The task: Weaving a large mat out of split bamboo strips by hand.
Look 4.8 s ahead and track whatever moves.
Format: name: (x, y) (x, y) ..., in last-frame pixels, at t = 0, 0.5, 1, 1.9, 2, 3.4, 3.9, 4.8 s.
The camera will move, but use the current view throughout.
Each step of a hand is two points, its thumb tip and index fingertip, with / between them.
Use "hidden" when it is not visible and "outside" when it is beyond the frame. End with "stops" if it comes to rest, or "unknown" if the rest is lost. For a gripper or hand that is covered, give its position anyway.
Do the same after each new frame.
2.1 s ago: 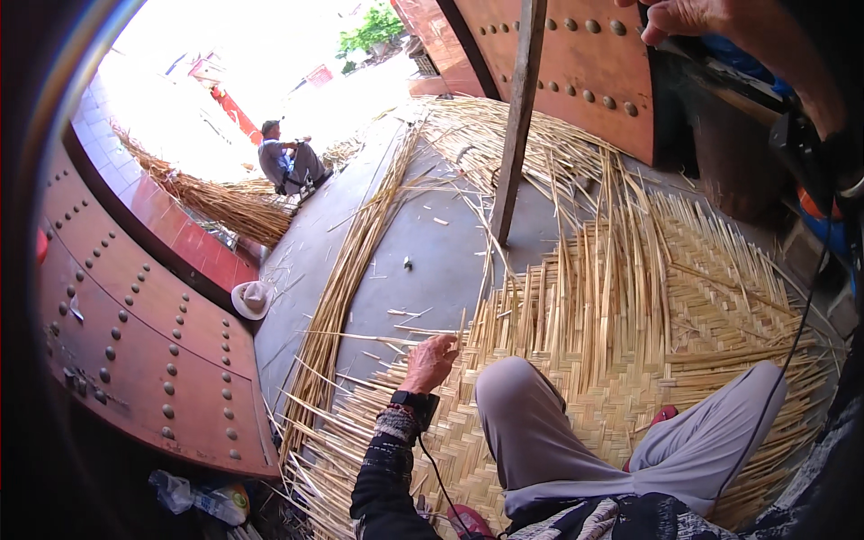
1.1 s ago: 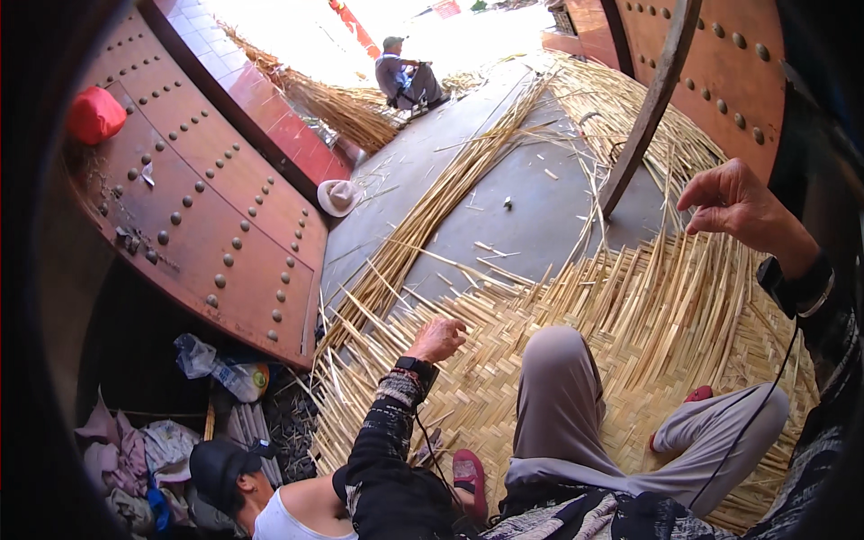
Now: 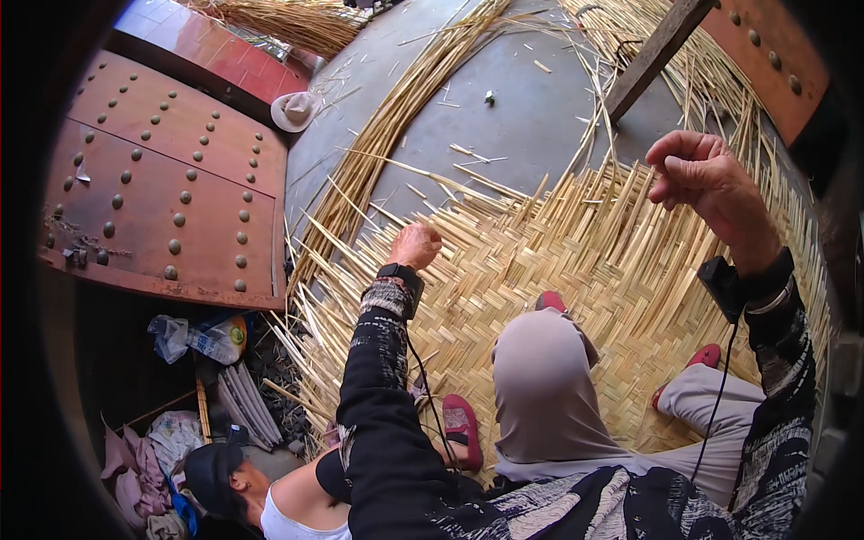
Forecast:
small knife with cloth-wrapped handle: (419, 393) (419, 393) (419, 393) (419, 393) (419, 393) (421, 369) (490, 204) (493, 194)
left hand: (438, 245)/(438, 242) (455, 201)/(457, 201) (469, 204)/(470, 195) (474, 194)/(475, 196) (480, 190)/(480, 195) (426, 376)/(416, 373) (480, 205)/(482, 207) (465, 198)/(464, 188)
right hand: (667, 158)/(651, 156) (578, 186)/(572, 187) (610, 305)/(617, 300) (612, 305)/(618, 299) (614, 304)/(622, 298) (619, 299)/(627, 293) (513, 217)/(515, 201) (502, 200)/(508, 195)

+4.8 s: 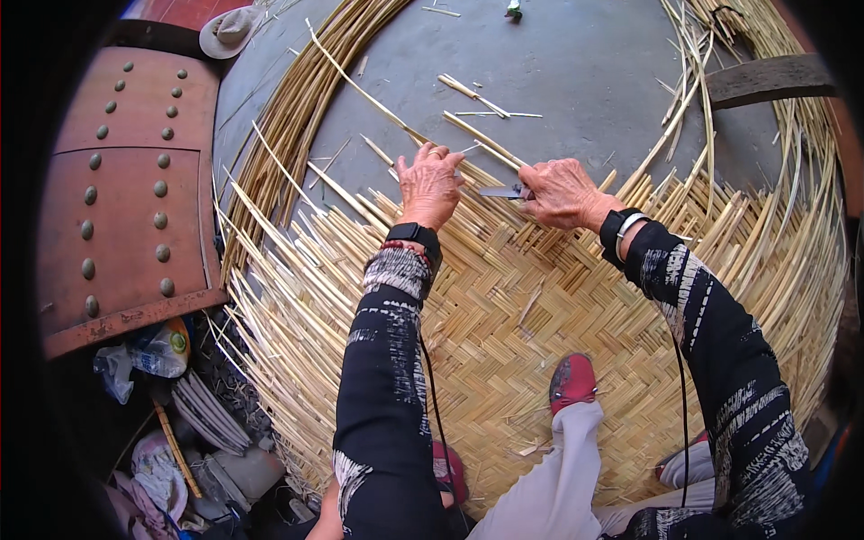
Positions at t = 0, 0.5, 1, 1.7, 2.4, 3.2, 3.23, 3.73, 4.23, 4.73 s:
small knife with cloth-wrapped handle: (518, 193) (501, 179) (502, 178) (507, 178) (547, 251) (593, 351) (593, 361) (467, 413) stops
long tapered split bamboo strip: (391, 116) (387, 110) (387, 122) (389, 126) (378, 172) (526, 229) (532, 235) (729, 539) hidden hidden
left hand: (461, 178)/(460, 159) (465, 167)/(464, 167) (464, 170)/(463, 171) (468, 173)/(467, 175) (497, 174)/(491, 178) (643, 379)/(634, 374) (647, 385)/(640, 379) (709, 428)/(706, 431) outside outside
right hand: (528, 197)/(537, 187) (508, 185)/(513, 175) (515, 178)/(517, 170) (506, 191)/(517, 168) (505, 184)/(517, 168) (596, 343)/(610, 330) (603, 351)/(614, 337) (568, 381)/(564, 363) unknown

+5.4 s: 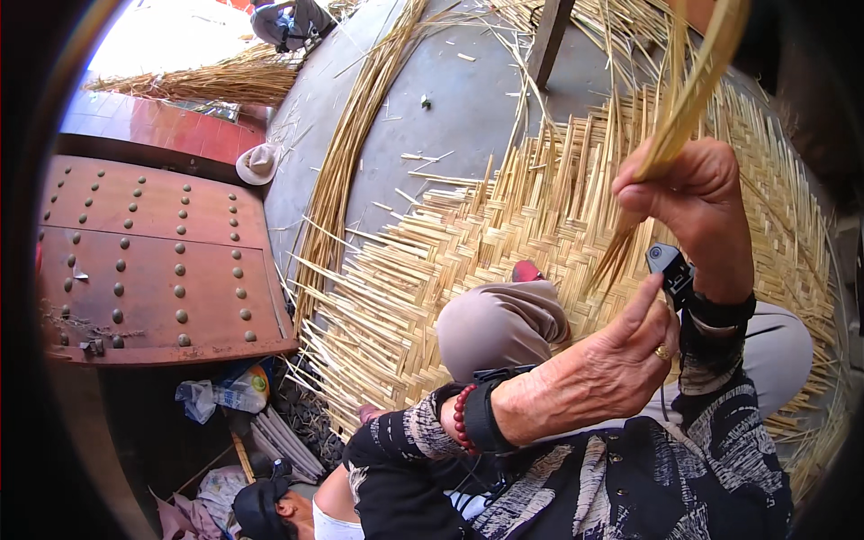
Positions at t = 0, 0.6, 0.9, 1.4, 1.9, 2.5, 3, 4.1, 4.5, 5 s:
small knife with cloth-wrapped handle: (458, 320) (458, 320) (458, 320) (458, 320) (458, 320) (458, 320) (458, 320) (529, 202) (567, 212) (572, 216)
long tapered split bamboo strip: (682, 119) (748, 192) (687, 177) (647, 218) (627, 240) (624, 255) hidden hidden hidden hidden
left hand: (634, 368)/(645, 342) (636, 329)/(637, 300) (626, 322)/(625, 281) (526, 285)/(527, 257) (459, 284)/(461, 274) (493, 297)/(492, 292) (459, 355)/(451, 346) (546, 232)/(550, 231) (506, 201)/(502, 204) (509, 189)/(505, 185)
right hand: (619, 193)/(618, 183) (681, 259)/(682, 256) (639, 237)/(640, 245) (612, 288)/(625, 292) (610, 304)/(620, 307) (610, 316)/(616, 317) (618, 316)/(621, 317) (536, 241)/(535, 234) (583, 259)/(584, 256) (588, 258)/(592, 260)

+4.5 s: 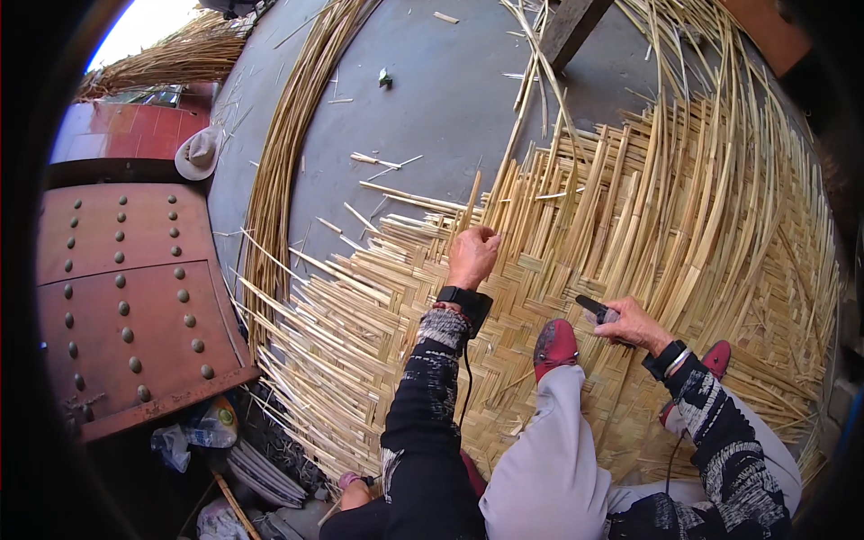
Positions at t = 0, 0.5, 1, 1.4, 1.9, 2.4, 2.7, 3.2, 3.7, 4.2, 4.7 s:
small knife with cloth-wrapped handle: (602, 313) (606, 307) (605, 308) (602, 309) (599, 310) (623, 186) (593, 175) (579, 152) (576, 136) stops
long curved split bamboo strip: (558, 97) (558, 97) (558, 97) (558, 97) (558, 97) (578, 83) (578, 88) (573, 81) (564, 73) stops
left hand: (499, 238)/(491, 237) (502, 216)/(495, 207) (499, 194)/(497, 192) (504, 175)/(501, 174) (575, 162)/(565, 152) (578, 155)/(574, 155) (576, 158)/(573, 153) (577, 150)/(574, 141) (574, 127)/(571, 127) (570, 128)/(569, 120) (567, 128)/(565, 130)
right hand: (596, 331)/(597, 324) (599, 320)/(603, 320) (598, 321)/(598, 319) (597, 321)/(597, 320) (594, 322)/(595, 321) (617, 200)/(622, 198) (597, 181)/(603, 172) (592, 154)/(591, 150) (585, 134)/(586, 135) stops

